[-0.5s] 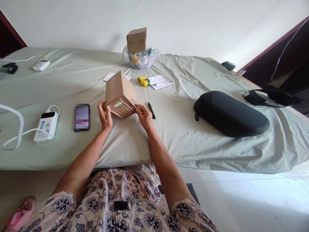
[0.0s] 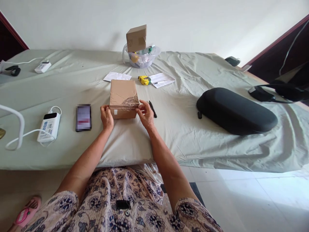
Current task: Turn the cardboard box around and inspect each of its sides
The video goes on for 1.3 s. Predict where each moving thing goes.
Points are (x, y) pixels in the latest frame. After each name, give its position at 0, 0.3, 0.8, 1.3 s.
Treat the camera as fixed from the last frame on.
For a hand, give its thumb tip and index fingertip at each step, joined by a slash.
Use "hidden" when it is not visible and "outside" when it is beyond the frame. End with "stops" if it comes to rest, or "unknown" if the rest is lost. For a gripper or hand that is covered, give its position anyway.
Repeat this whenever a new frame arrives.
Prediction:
right hand: (136, 109)/(138, 101) (131, 114)/(133, 104) (132, 116)/(132, 106) (130, 111)/(139, 99)

